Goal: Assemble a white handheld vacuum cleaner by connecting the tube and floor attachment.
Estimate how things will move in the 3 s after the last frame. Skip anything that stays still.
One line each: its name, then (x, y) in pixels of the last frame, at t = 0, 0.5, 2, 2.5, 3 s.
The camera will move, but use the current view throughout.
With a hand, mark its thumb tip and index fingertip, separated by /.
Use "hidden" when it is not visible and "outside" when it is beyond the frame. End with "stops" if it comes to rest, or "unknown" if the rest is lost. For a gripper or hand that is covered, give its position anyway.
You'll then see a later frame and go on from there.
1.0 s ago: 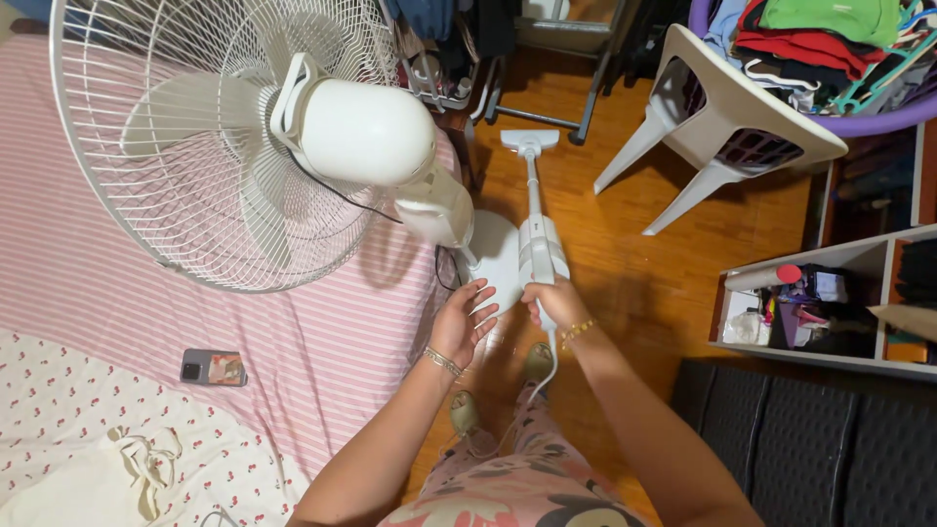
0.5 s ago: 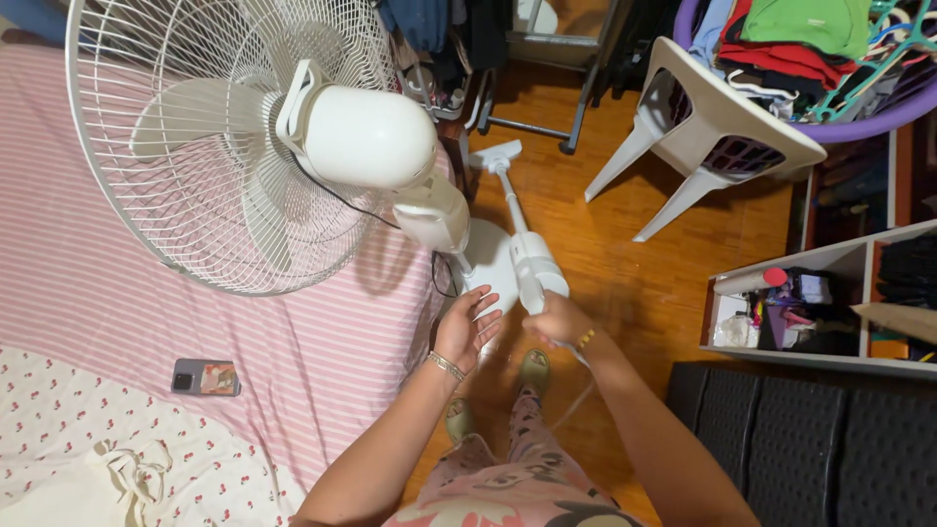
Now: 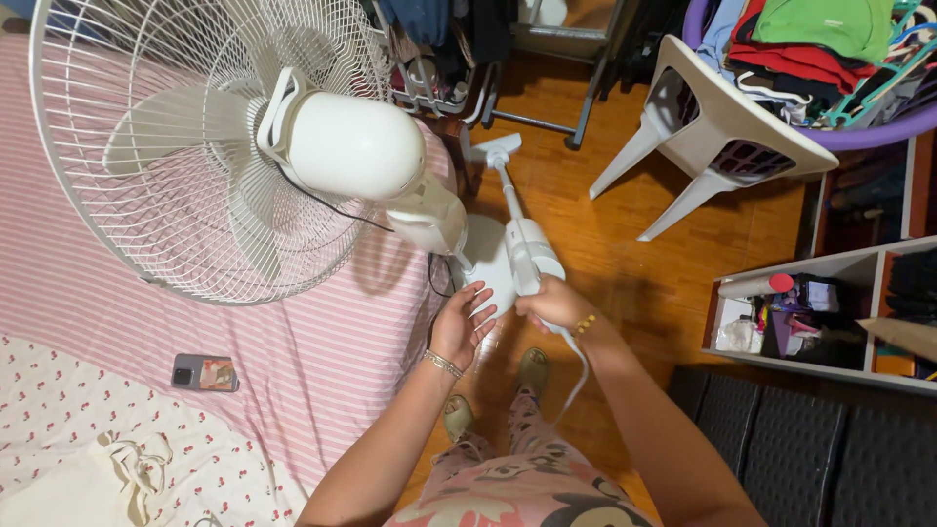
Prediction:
white stick vacuum cleaner: (526, 243) (518, 258) (558, 144) (555, 115) (545, 104)
left hand: (471, 292)/(483, 284) (478, 284)/(490, 277) (484, 194)/(498, 193) (488, 165)/(499, 164) (486, 150)/(498, 150)
right hand: (519, 307)/(522, 308) (512, 306)/(517, 308) (553, 178)/(557, 180) (538, 140)/(542, 141) (522, 143)/(527, 138)

